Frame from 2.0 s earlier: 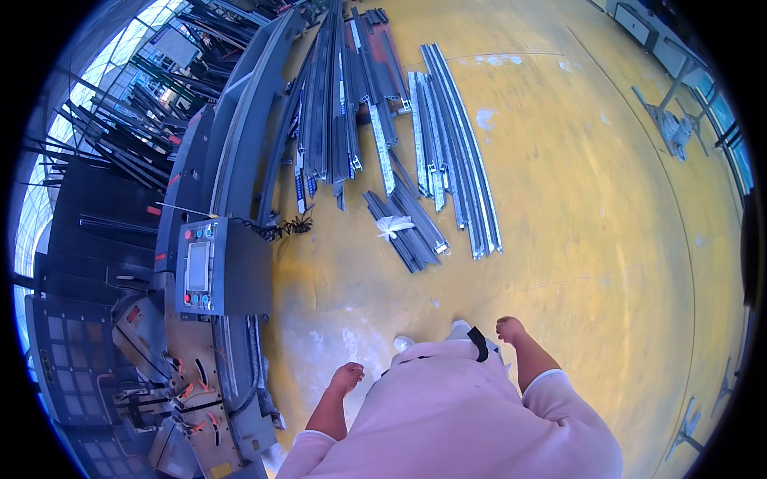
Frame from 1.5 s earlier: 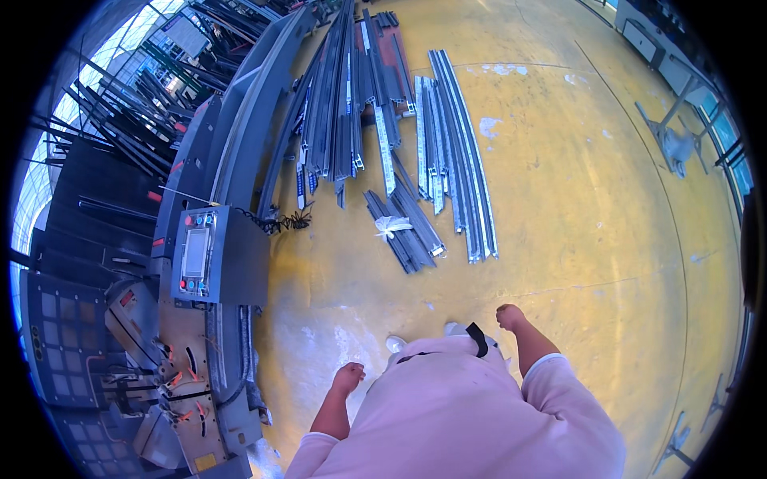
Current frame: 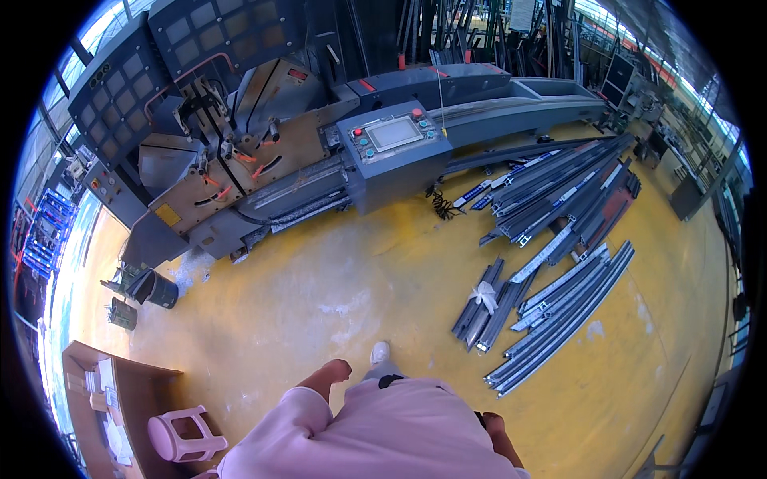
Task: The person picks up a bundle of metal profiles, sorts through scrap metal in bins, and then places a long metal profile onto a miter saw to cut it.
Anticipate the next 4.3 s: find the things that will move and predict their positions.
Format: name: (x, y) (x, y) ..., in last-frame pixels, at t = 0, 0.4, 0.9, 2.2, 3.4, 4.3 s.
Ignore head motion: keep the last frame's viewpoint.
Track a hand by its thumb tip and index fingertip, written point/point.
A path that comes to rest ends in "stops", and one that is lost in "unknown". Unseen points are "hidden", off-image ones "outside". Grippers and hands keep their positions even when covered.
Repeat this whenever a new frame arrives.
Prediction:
left hand: (343, 379)/(343, 376) (380, 353)/(380, 350) (352, 354)/(347, 357) (503, 393)/(499, 390) (456, 409)/(450, 405) (464, 420)/(455, 419)
right hand: (483, 425)/(482, 423) (480, 427)/(476, 429) (478, 415)/(472, 424) (533, 460)/(530, 457) (539, 463)/(538, 460) (535, 466)/(532, 466)

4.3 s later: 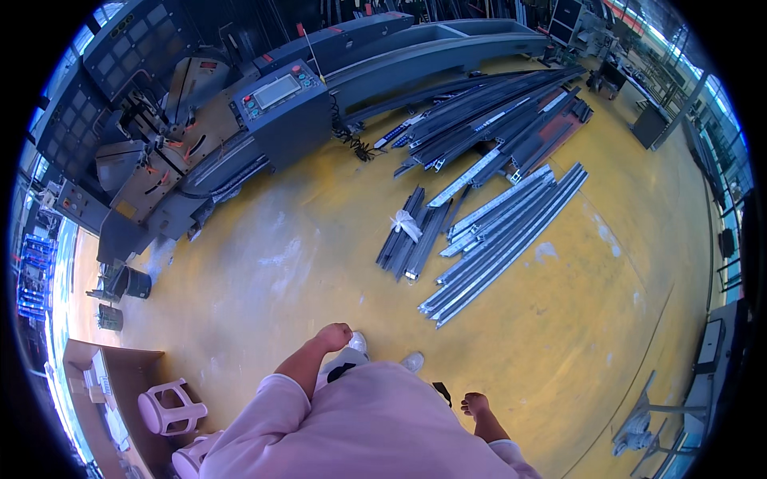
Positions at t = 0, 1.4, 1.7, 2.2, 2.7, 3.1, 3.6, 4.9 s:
left hand: (350, 334)/(347, 335) (220, 423)/(221, 422) (183, 391)/(186, 391) (134, 378)/(140, 382) (97, 321)/(99, 323) (101, 338)/(104, 338) (104, 350)/(107, 351) (83, 327)/(86, 329)
right hand: (465, 397)/(462, 397) (282, 294)/(282, 296) (176, 268)/(179, 269) (154, 293)/(159, 293) (122, 289)/(125, 289) (91, 292)/(93, 292) (108, 285)/(110, 286) (95, 282)/(97, 283)

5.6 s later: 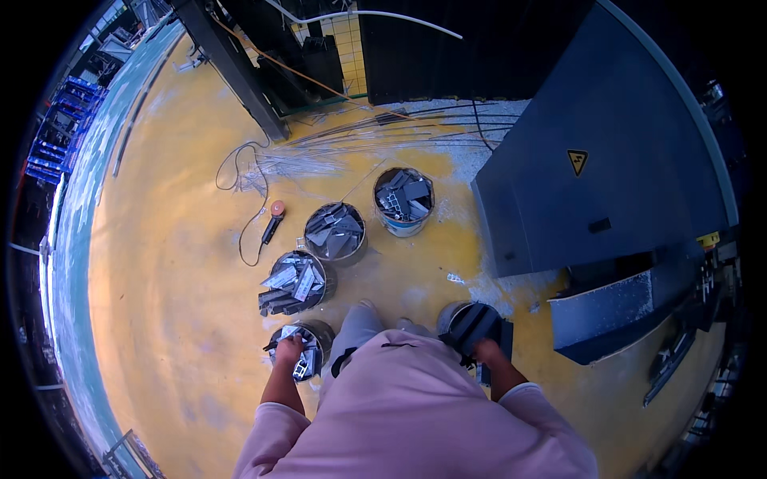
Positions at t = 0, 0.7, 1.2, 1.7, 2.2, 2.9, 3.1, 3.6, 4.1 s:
left hand: (300, 336)/(297, 342) (335, 209)/(336, 210) (320, 249)/(321, 250) (389, 160)/(384, 164) (352, 190)/(346, 198) (349, 210)/(347, 210) (394, 220)/(392, 221) (421, 317)/(409, 312) (482, 355)/(486, 354)
right hand: (476, 356)/(475, 353) (492, 242)/(491, 243) (485, 213)/(482, 217) (473, 177)/(469, 180) (497, 222)/(495, 221) (448, 348)/(449, 340) (422, 400)/(424, 395) (320, 460)/(320, 465) (425, 464)/(426, 460)

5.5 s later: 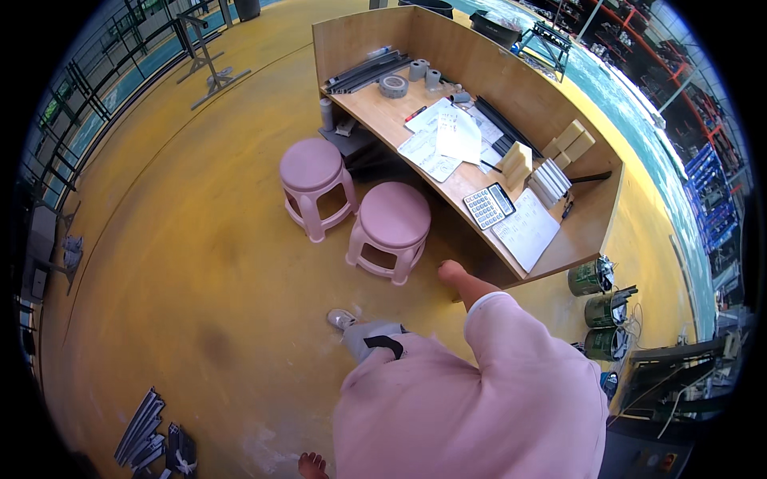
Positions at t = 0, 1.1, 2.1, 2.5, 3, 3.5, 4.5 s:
left hand: (306, 451)/(308, 448) (152, 407)/(155, 412) (117, 401)/(120, 400) (93, 415)/(97, 416) (91, 415)/(92, 413) (91, 453)/(93, 453) unknown
right hand: (439, 271)/(440, 270) (185, 288)/(190, 288) (82, 308)/(84, 310) (82, 325)/(85, 326) (60, 364)/(62, 366) (64, 386)/(66, 386) unknown

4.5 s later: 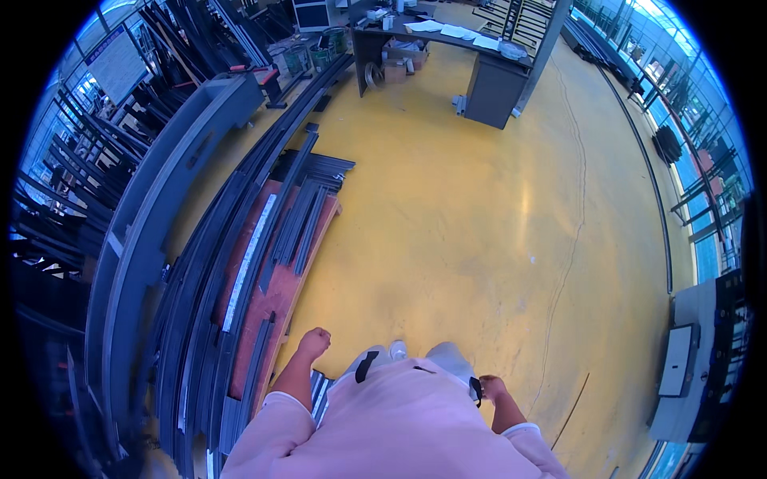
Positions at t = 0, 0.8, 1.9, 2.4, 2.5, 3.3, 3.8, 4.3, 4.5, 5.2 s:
left hand: (325, 341)/(326, 341) (338, 218)/(340, 220) (325, 99)/(324, 101) (274, 71)/(275, 73) (265, 73)/(267, 75) (243, 40)/(242, 42) outside outside (214, 23)/(214, 23) (221, 48)/(221, 50)
right hand: (480, 381)/(477, 378) (463, 104)/(460, 105) (354, 34)/(353, 37) (354, 41)/(354, 43) (348, 44)/(349, 47) (285, 32)/(285, 35) (287, 29)/(288, 31) (273, 31)/(274, 32) (257, 29)/(258, 32) (232, 4)/(229, 3)

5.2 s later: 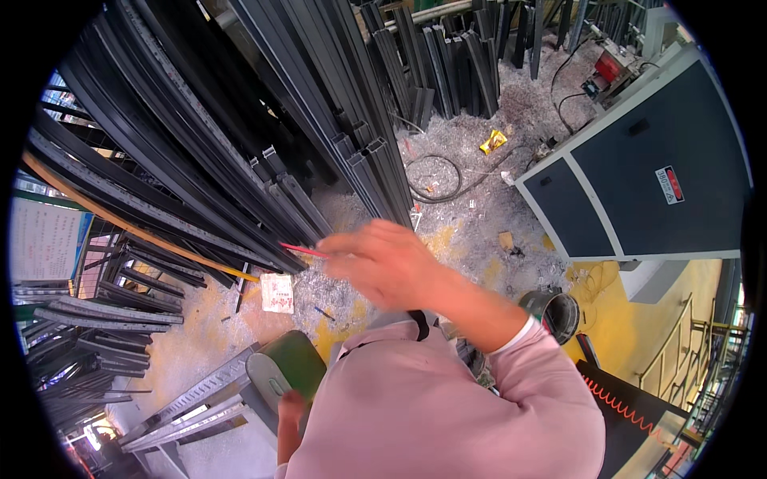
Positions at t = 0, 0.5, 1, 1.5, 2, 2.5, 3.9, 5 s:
short dark gray aluminum profile: hidden hidden hidden hidden hidden hidden (459, 30) (530, 50)
left hand: (297, 389)/(299, 390) (324, 330)/(324, 329) (366, 262)/(366, 264) (437, 149)/(434, 151) (383, 63)/(378, 66) (376, 52)/(364, 51) outside (534, 14)/(540, 17)
right hand: (357, 281)/(337, 275) (360, 315)/(349, 313) (550, 115)/(568, 96) (517, 118)/(510, 113) (549, 178)/(545, 180) (538, 146)/(536, 149) (519, 96)/(518, 91) (513, 67)/(513, 66)

